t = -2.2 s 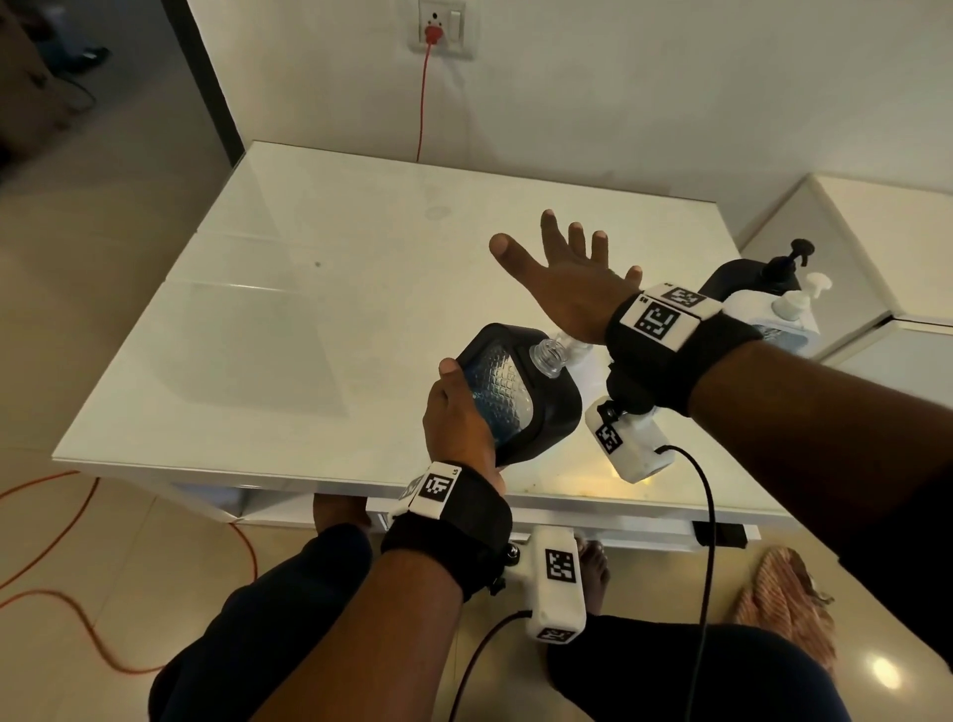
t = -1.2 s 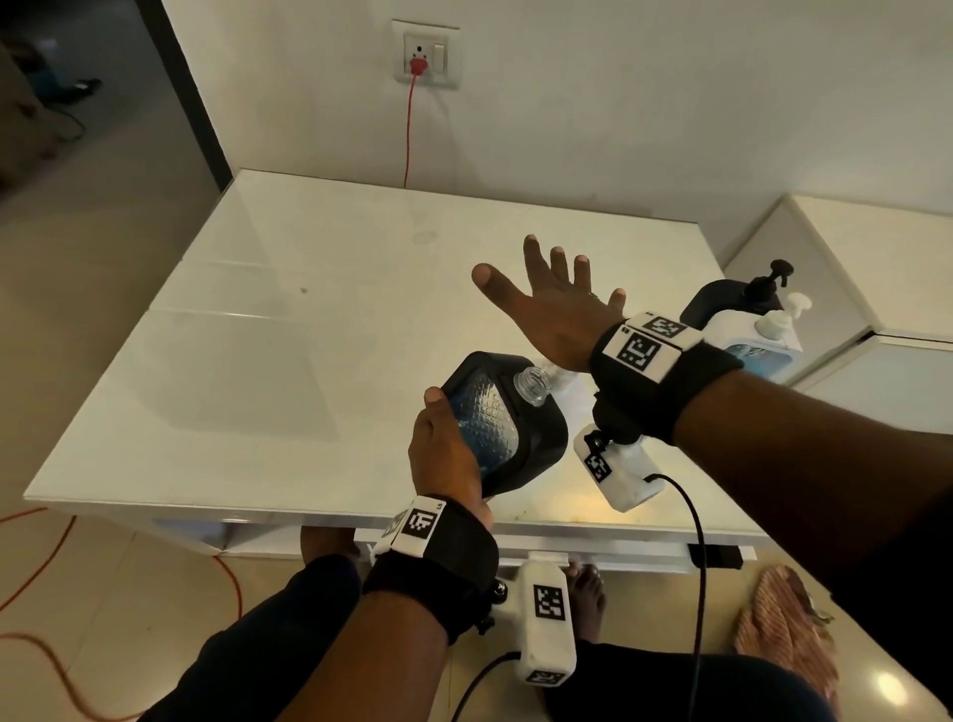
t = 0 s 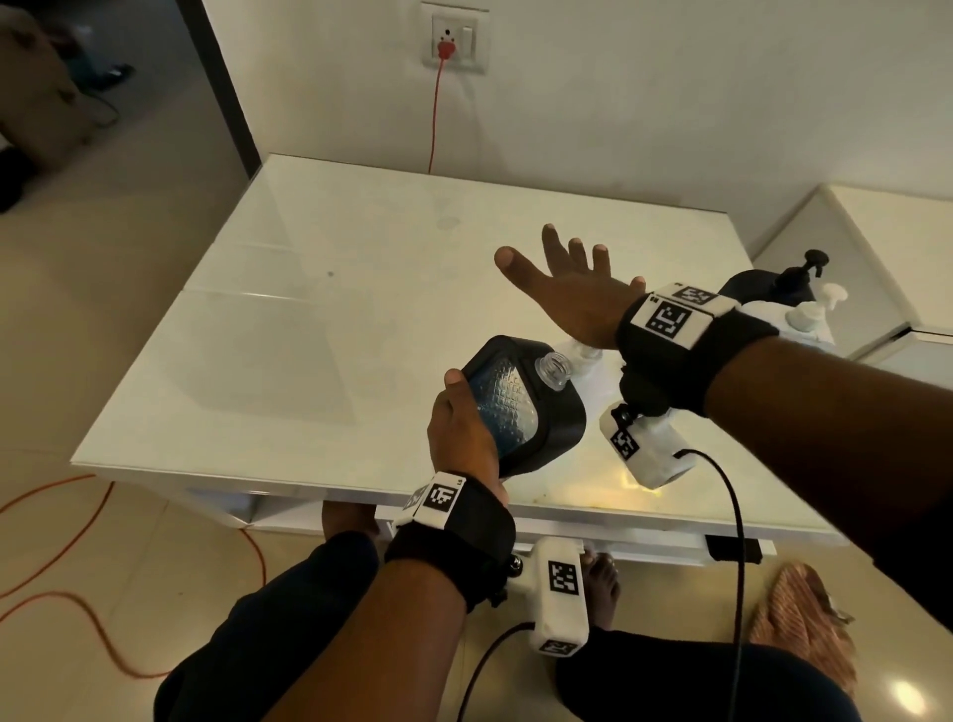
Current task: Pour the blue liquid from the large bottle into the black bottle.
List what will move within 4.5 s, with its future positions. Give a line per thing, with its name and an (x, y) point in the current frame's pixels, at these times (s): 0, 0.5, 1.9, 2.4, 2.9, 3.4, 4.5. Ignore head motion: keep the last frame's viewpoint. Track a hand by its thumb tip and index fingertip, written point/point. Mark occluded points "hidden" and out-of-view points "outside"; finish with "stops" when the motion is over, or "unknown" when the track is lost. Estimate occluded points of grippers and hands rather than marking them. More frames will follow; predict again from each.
right hand: (500, 255)/(550, 229) (494, 261)/(545, 234) (505, 255)/(540, 326) (519, 242)/(558, 278) (568, 255)/(583, 275) (589, 261)/(585, 284) (521, 255)/(551, 311)

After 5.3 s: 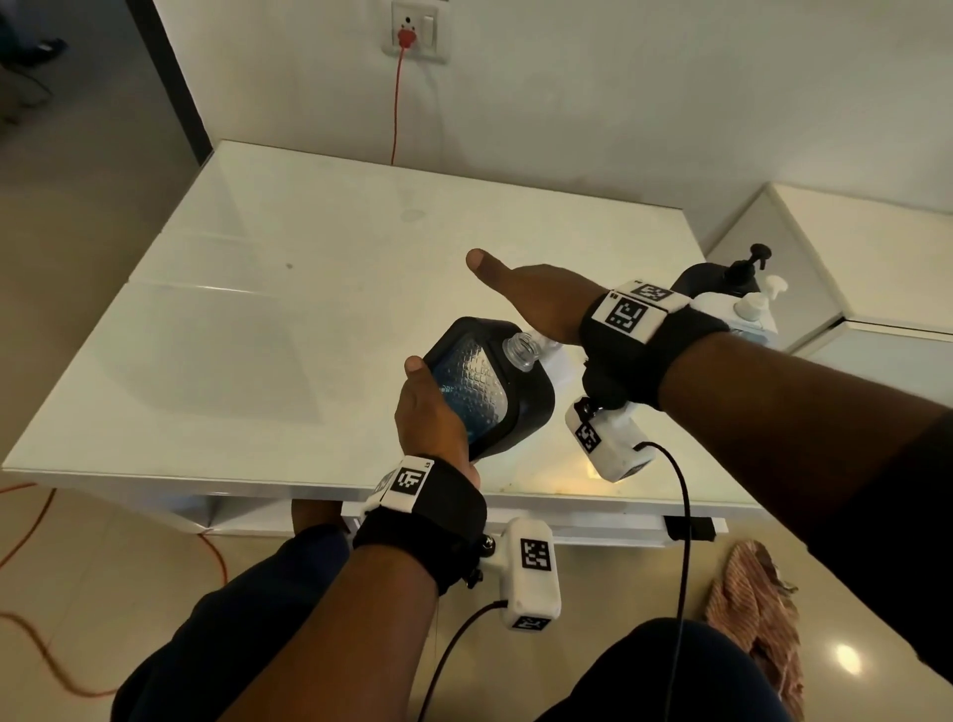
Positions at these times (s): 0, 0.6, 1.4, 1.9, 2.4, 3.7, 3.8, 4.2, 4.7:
right hand: (470, 252)/(530, 295) (464, 234)/(498, 301) (474, 242)/(516, 244) (470, 249)/(521, 240) stops

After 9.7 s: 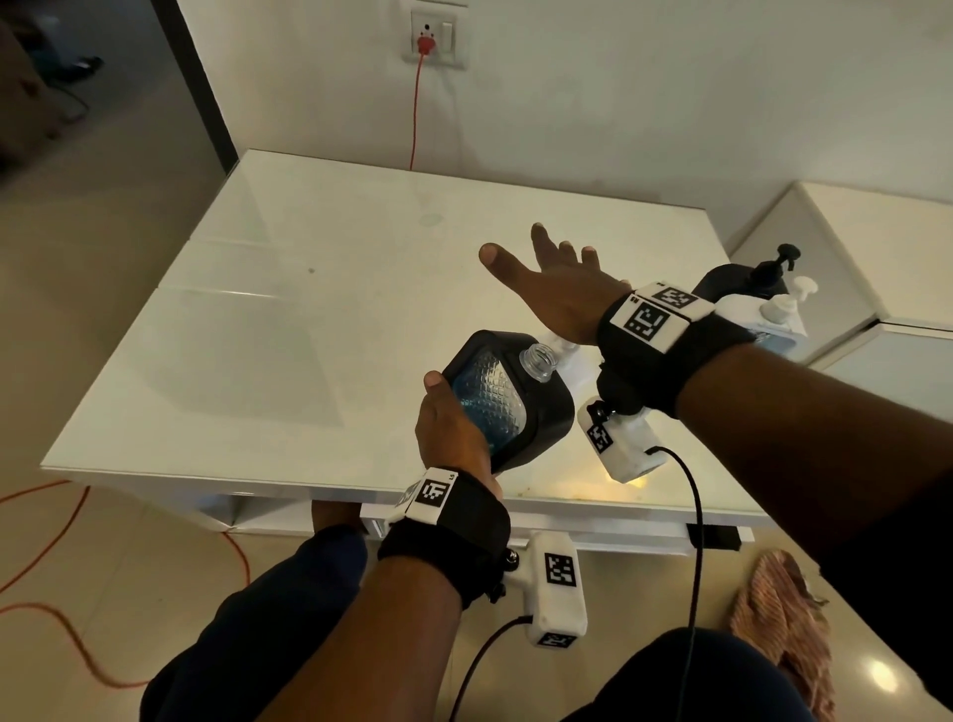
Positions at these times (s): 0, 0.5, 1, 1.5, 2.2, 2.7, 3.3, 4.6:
right hand: (485, 251)/(540, 229) (487, 250)/(544, 231) (485, 258)/(541, 235) (506, 229)/(542, 236) (515, 231)/(539, 287) (499, 237)/(526, 279) (495, 240)/(540, 245) (488, 256)/(544, 231)

